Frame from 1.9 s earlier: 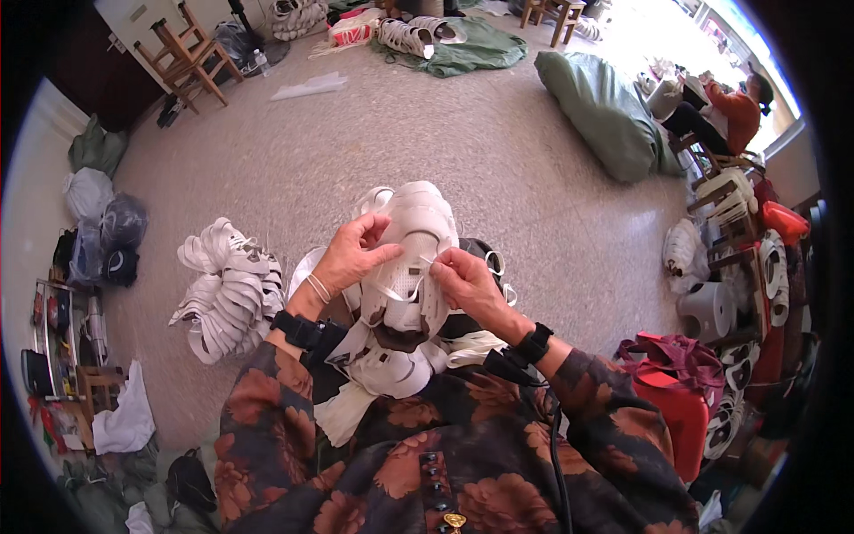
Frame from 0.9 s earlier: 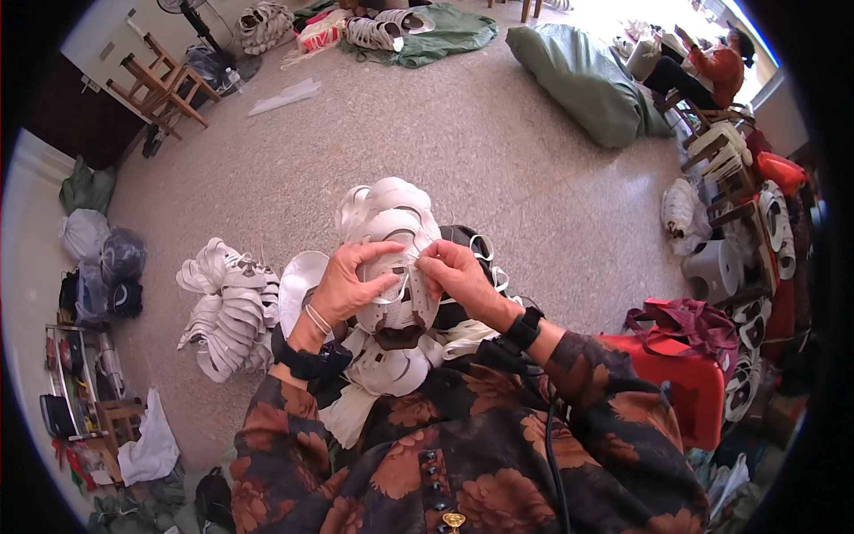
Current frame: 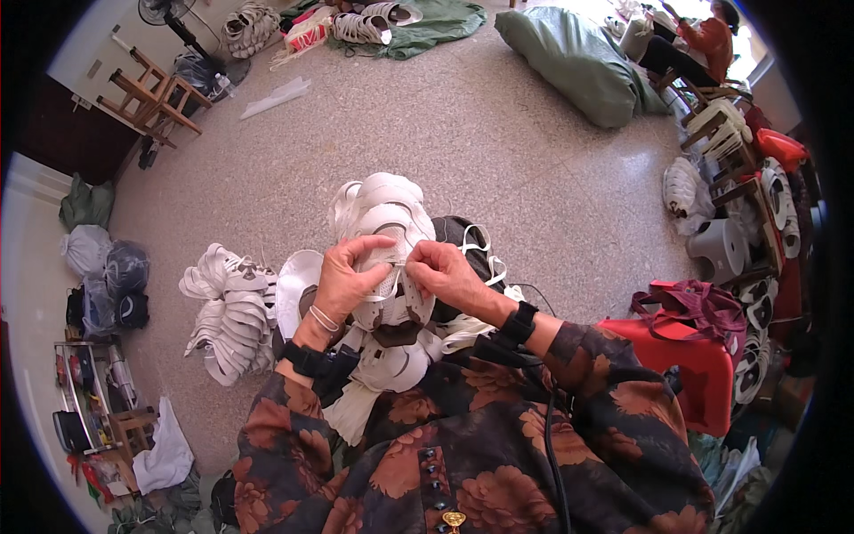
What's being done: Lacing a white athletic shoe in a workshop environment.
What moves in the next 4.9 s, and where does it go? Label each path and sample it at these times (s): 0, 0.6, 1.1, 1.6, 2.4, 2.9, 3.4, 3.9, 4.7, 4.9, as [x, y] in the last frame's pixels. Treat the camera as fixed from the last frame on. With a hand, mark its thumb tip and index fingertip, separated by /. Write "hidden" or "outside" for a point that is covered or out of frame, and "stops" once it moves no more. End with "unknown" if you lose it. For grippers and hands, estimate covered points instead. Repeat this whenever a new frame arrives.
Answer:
white athletic shoe upper: [394, 270] [390, 274] [384, 282] [394, 252] [396, 260] [388, 269] [396, 264] stops
white flat shoelace: [399, 278] [389, 272] [376, 271] [387, 266] [406, 257] [405, 247] [417, 254] [422, 254] [425, 256] [435, 251]
left hand: [387, 268]/[390, 245] [380, 252]/[393, 241] [368, 256]/[379, 243] [374, 301]/[376, 282] [362, 271]/[371, 272] [333, 279]/[338, 277] [371, 258]/[373, 255] [383, 270]/[382, 257] [377, 277]/[378, 262] [371, 268]/[372, 263]
right hand: [409, 267]/[410, 274] [403, 264]/[406, 262] [385, 276]/[377, 263] [300, 265]/[302, 254] [389, 185]/[375, 185] [490, 174]/[473, 185] [482, 250]/[482, 247] [419, 303]/[401, 289] [412, 298]/[393, 280] [391, 284]/[400, 272]

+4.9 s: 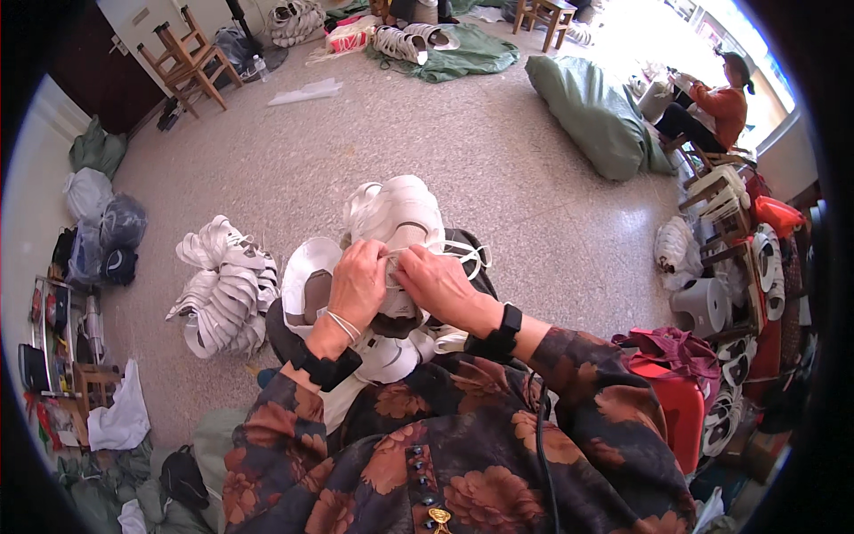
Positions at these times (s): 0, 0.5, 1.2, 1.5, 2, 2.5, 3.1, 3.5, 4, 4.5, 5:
white flat shoelace: [443, 254] [408, 263] [418, 259] [400, 249] [396, 252] [407, 257] [420, 273] [420, 298] [429, 294] [391, 255] [408, 276]
left hand: [381, 258]/[383, 254] [382, 258]/[378, 256] [388, 289]/[387, 280] [389, 302]/[393, 296] [348, 307]/[353, 299] [371, 302]/[372, 293] [419, 288]/[376, 243] [416, 286]/[372, 241] [395, 256]/[399, 253] [334, 231]/[331, 227] [406, 297]/[385, 277]
right hand: [397, 277]/[407, 267] [412, 357]/[416, 348] [478, 251]/[470, 257] [416, 263]/[414, 259] [405, 270]/[405, 265] [388, 303]/[386, 300] [463, 295]/[458, 299] [489, 378]/[477, 375] [475, 341]/[466, 344] [419, 308]/[416, 303] [493, 277]/[476, 271]

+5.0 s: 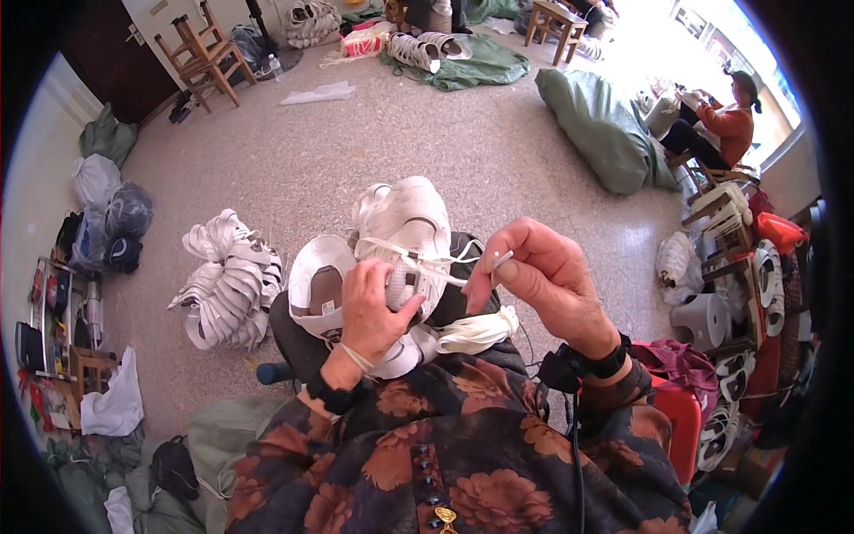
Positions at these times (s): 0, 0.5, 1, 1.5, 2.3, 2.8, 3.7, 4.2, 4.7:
white athletic shoe upper: [412, 258] [411, 262] [401, 256] [395, 256] [399, 249] [400, 254] stops
white flat shoelace: [420, 263] [412, 305] [416, 266] [402, 266] [406, 258] [399, 257] [410, 278] stops
left hand: [411, 294]/[392, 272] [418, 281]/[395, 263] [447, 327]/[451, 319] [434, 308]/[440, 300] [428, 301]/[427, 302] [439, 303]/[443, 322] [448, 332]/[445, 331] [451, 342]/[446, 343] [447, 334]/[443, 345]
right hand: [500, 268]/[485, 261] [561, 449]/[540, 453] [482, 245]/[472, 241] [407, 245]/[410, 241] [438, 269]/[443, 262] [415, 229]/[423, 198] [480, 304]/[473, 313] [402, 231]/[391, 214] [399, 237]/[396, 238]

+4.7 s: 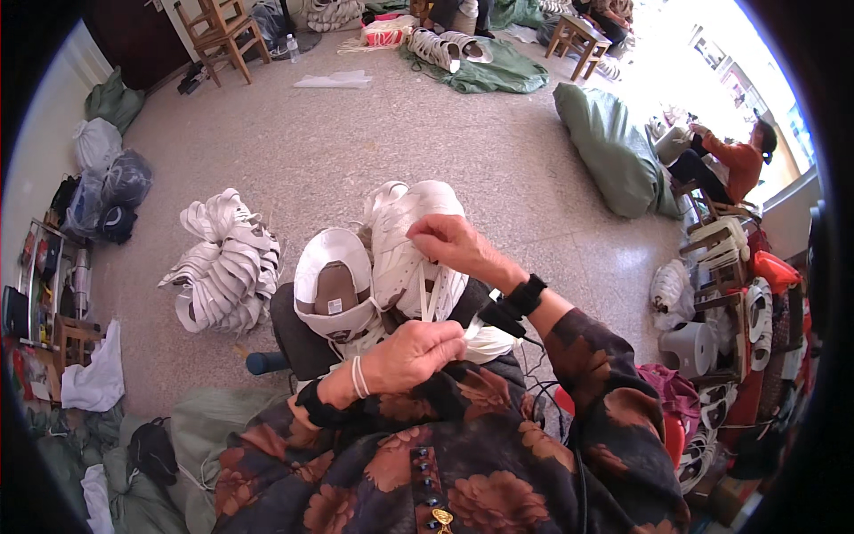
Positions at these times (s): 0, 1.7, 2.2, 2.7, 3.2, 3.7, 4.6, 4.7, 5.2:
white flat shoelace: [427, 288] [438, 338] [420, 333] [406, 316] [421, 325] [415, 323] [411, 314] [415, 322] [416, 301]
left hand: [464, 348]/[457, 358] [453, 423]/[454, 439] [435, 419]/[432, 424] [394, 379]/[404, 389] [422, 402]/[430, 410] [434, 426]/[437, 433] [403, 379]/[406, 392] [424, 403]/[425, 417] [385, 296]/[396, 288]
right hand: [417, 241]/[413, 242] [409, 219]/[420, 201] [475, 263]/[475, 255] [431, 288]/[439, 252] [436, 319]/[433, 317] [412, 314]/[393, 314] [432, 293]/[416, 285] [439, 281]/[422, 272] [420, 304]/[408, 311]

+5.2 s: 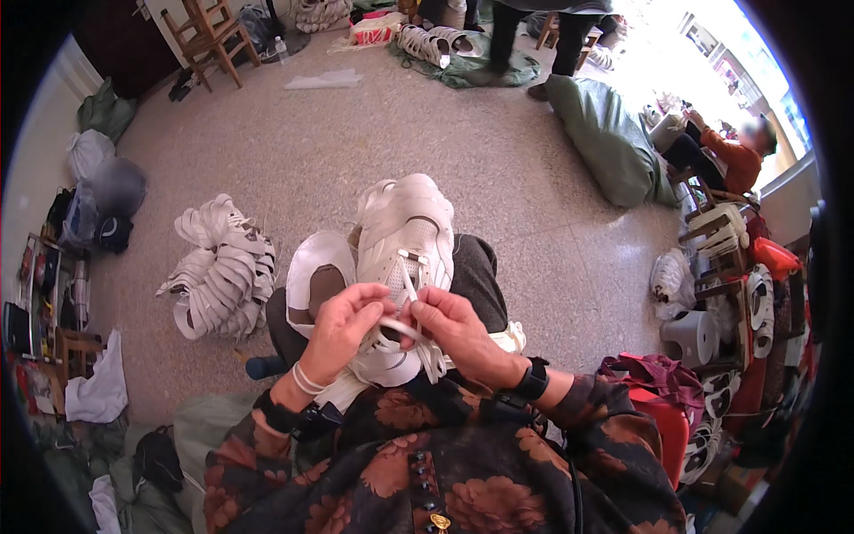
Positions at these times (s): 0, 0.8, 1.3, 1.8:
white flat shoelace: [410, 302] [424, 268] [419, 267] [442, 266]
left hand: [378, 298]/[389, 290] [362, 270]/[346, 277] [275, 262]/[267, 272] [440, 313]/[430, 291]
right hand: [414, 305]/[402, 312] [574, 279]/[570, 306] [628, 310]/[623, 316] [660, 257]/[657, 261]

